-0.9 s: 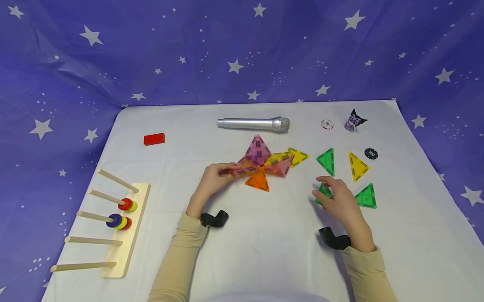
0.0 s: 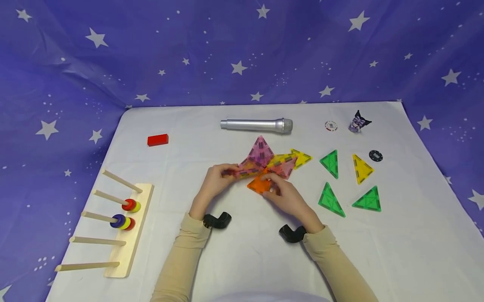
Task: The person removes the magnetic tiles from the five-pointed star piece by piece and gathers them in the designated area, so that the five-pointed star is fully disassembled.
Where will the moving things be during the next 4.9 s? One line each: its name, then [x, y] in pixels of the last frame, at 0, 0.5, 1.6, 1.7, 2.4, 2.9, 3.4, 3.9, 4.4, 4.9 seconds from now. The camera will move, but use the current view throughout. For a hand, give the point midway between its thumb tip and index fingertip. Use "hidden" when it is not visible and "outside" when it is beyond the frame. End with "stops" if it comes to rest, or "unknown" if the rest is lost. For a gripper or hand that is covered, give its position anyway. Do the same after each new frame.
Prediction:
orange triangular tile: [259, 185] [293, 194] [304, 190] stops
pink triangular tile: [244, 170] [244, 170] [244, 170] [244, 170] [244, 169] [245, 169] [244, 168] [240, 164] [231, 154] [233, 155]
left hand: [237, 174] [236, 175] [237, 174] [236, 175] [237, 175] [236, 174] [235, 172] [231, 169] [224, 156] [227, 155]
right hand: [262, 188] [294, 196] [292, 176] [281, 172] [261, 166] [259, 164] stops

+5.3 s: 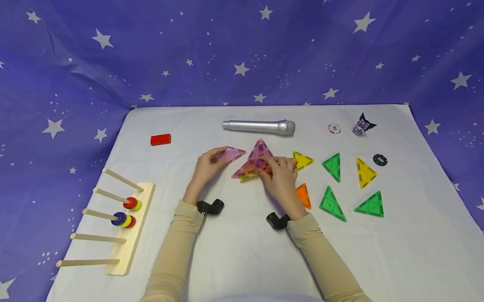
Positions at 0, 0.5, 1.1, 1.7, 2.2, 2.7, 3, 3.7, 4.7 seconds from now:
left hand: [225, 154] [246, 170] [248, 174] [248, 174] [246, 172] [245, 172] [244, 171] [242, 170] [247, 174]

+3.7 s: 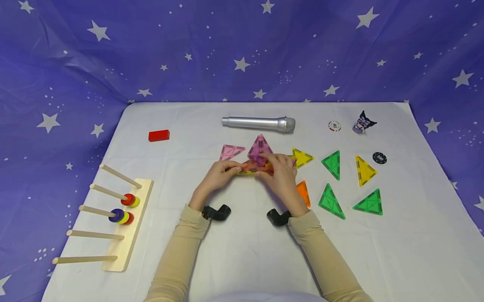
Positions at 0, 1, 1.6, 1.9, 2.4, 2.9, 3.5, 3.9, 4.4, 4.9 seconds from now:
pink triangular tile: [247, 166] [244, 167] [246, 166] [245, 167] [246, 166] [246, 167] [246, 166] [249, 170] [246, 174] [234, 161]
left hand: [241, 168] [246, 171] [243, 170] [242, 171] [241, 172] [242, 173] [239, 172] [240, 175] [234, 175] [224, 166]

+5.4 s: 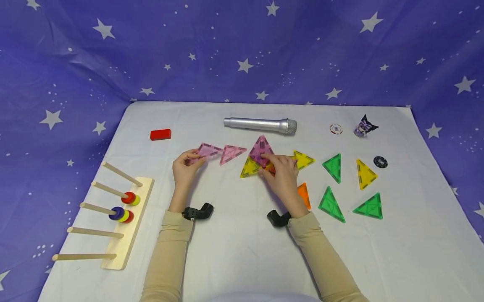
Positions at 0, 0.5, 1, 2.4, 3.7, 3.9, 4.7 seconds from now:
yellow triangular tile: [250, 169] [250, 169] [250, 169] [254, 167] [218, 163] [197, 154] [179, 150]
left hand: [201, 158] [198, 156] [195, 156] [247, 169] [206, 156] [184, 150] [173, 149]

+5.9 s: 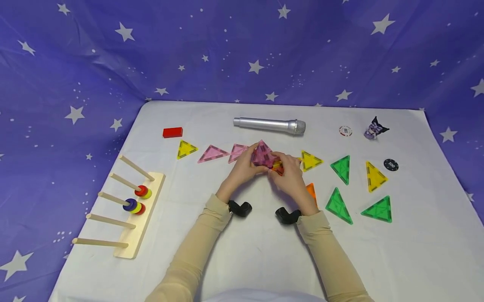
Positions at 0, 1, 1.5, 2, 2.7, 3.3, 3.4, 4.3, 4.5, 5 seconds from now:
pink triangular tile: [261, 154] [257, 166] [255, 167] [249, 171] [229, 177] [225, 175] stops
pink triangular tile: [267, 153] [264, 166] [264, 166] [259, 166] [257, 166] [258, 166] [259, 166] [260, 165] [257, 165] [214, 171]
left hand: [262, 155] [259, 168] [258, 169] [249, 176] [228, 182] [247, 164] [253, 164] [258, 161] [253, 161] [207, 165]
right hand: [270, 162] [263, 168] [261, 169] [262, 170] [262, 170] [263, 167] stops

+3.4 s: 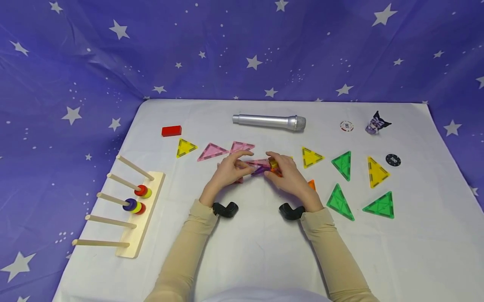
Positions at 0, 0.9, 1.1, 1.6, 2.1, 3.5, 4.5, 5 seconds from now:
pink triangular tile: [258, 164] [259, 163] [256, 163] [213, 170] [200, 176] [196, 177] stops
purple triangular tile: [259, 170] [262, 169] [262, 170] [261, 171] [261, 171] [262, 166] [177, 173] [178, 178]
left hand: [252, 162] [258, 159] [252, 159] [206, 164] [194, 175] [258, 166] [176, 174] [178, 182]

